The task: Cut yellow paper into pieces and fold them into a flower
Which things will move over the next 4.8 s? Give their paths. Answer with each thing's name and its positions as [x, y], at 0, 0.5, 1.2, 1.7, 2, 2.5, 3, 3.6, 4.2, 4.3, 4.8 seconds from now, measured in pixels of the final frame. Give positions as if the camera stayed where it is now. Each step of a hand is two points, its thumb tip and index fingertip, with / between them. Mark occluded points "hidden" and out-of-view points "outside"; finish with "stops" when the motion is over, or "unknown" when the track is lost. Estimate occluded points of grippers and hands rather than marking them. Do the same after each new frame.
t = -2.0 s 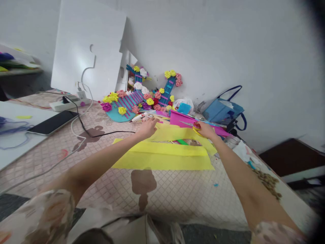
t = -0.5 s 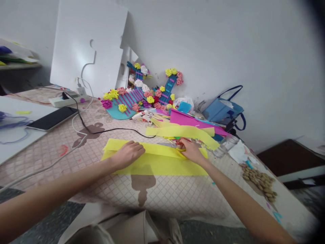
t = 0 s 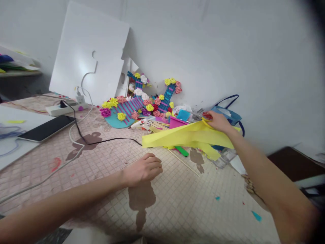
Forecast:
red and yellow scissors: [206, 118] [197, 116] [198, 131] [197, 142] [188, 147] [186, 151] [176, 157] [180, 155] stops
wide yellow paper sheet: [190, 136] [182, 122] [176, 125] stops
long yellow paper strip: [199, 147] [199, 147] [178, 139] [162, 142] [150, 142] [152, 153] [160, 179] [136, 153] [135, 157] [138, 159] [163, 163]
left hand: [159, 174]/[162, 174] [159, 161]/[160, 164] [165, 143]/[166, 145] [129, 136]/[132, 138] [142, 146]/[150, 140] [172, 169]/[172, 170] [162, 185]/[164, 184] [133, 151]/[130, 150] [134, 147]/[130, 144] [138, 147]/[134, 144] [162, 154]/[155, 140]
right hand: [206, 122]/[205, 116] [196, 117]/[198, 115] [196, 132]/[196, 130] [190, 144]/[192, 141] [184, 149]/[186, 145] [183, 153]/[185, 149] [176, 156]/[176, 151] [142, 157]/[145, 158] [140, 153]/[142, 154] [147, 148]/[145, 147] [168, 143]/[160, 144]

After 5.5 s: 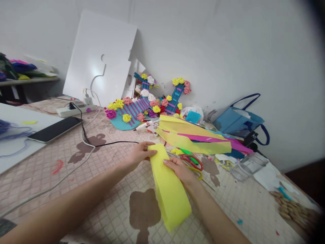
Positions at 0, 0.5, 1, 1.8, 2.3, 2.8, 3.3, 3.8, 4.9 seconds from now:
long yellow paper strip: [169, 186] [170, 191] [165, 181] [159, 179] [167, 196] [166, 197] [164, 196] [164, 196] [155, 173]
left hand: [159, 152]/[155, 146] [159, 153]/[155, 153] [155, 146]/[151, 148] [150, 144]/[146, 145] [161, 157]/[157, 157] [161, 157]/[155, 157] [160, 156]/[155, 156] [160, 155]/[156, 156] [146, 144]/[140, 145]
right hand: [163, 162]/[161, 164] [163, 161]/[162, 164] [161, 166]/[158, 158] [169, 175]/[163, 152] [165, 157]/[166, 160] [166, 156]/[167, 160] [166, 156]/[167, 160] [167, 155]/[168, 160] [158, 183]/[156, 160]

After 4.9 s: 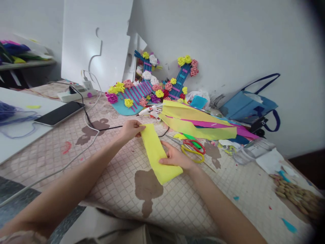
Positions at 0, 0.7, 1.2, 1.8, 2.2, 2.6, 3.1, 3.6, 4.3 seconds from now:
long yellow paper strip: [158, 155] [146, 164] [146, 166] [144, 166] [145, 166] [144, 167] [142, 162] stops
left hand: [149, 128]/[143, 128] [135, 135]/[132, 136] [133, 134]/[131, 135] [131, 134]/[131, 136] [131, 135]/[131, 136] [138, 145]/[140, 145] [140, 203]/[155, 174] [144, 218]/[160, 185] [147, 216]/[160, 188]
right hand: [160, 163]/[158, 143] [159, 151]/[154, 147] [139, 164]/[131, 152] [139, 164]/[133, 151] [140, 164]/[133, 152] [141, 160]/[133, 152] [143, 157]/[133, 150] stops

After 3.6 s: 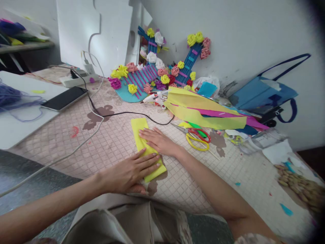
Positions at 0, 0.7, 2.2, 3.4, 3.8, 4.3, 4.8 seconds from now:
left hand: [149, 196]/[164, 168] [152, 194]/[164, 171] [150, 201]/[168, 177] [138, 121]/[136, 122] stops

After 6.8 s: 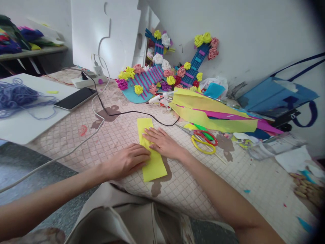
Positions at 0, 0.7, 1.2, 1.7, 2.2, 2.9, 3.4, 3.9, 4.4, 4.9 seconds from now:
left hand: [147, 164]/[153, 161] [153, 193]/[163, 165] [152, 200]/[167, 175] [150, 201]/[165, 177] [146, 201]/[167, 190] [141, 134]/[146, 129] stops

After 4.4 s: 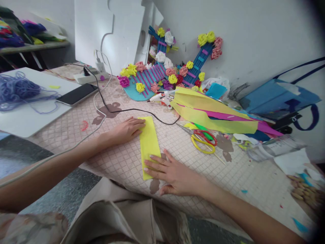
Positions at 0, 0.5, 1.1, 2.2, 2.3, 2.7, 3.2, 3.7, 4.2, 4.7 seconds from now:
red and yellow scissors: [201, 140] [201, 140] [201, 140] [201, 140] [201, 140] [201, 140] [198, 138] [201, 131] [205, 132] [205, 132]
long yellow paper strip: [150, 147] [150, 148] [150, 148] [162, 135] [162, 134] [162, 132] [161, 131] [153, 123] [166, 138] [164, 136]
left hand: [142, 132]/[146, 127] [142, 132]/[147, 127] [142, 132]/[148, 126] [182, 128]/[176, 130] [183, 126]/[176, 129] [177, 133]/[173, 134] [177, 128]/[174, 130] [178, 129]/[180, 131] [184, 130]/[185, 126] [182, 133]/[176, 134]
right hand: [159, 197]/[145, 172] [161, 187]/[151, 163] [163, 180]/[159, 174] [180, 130]/[179, 135] [181, 131]/[180, 135] [190, 130]/[191, 131] [200, 140]/[205, 139] [201, 127]/[191, 131] [191, 139]/[192, 135] [193, 134]/[193, 132]

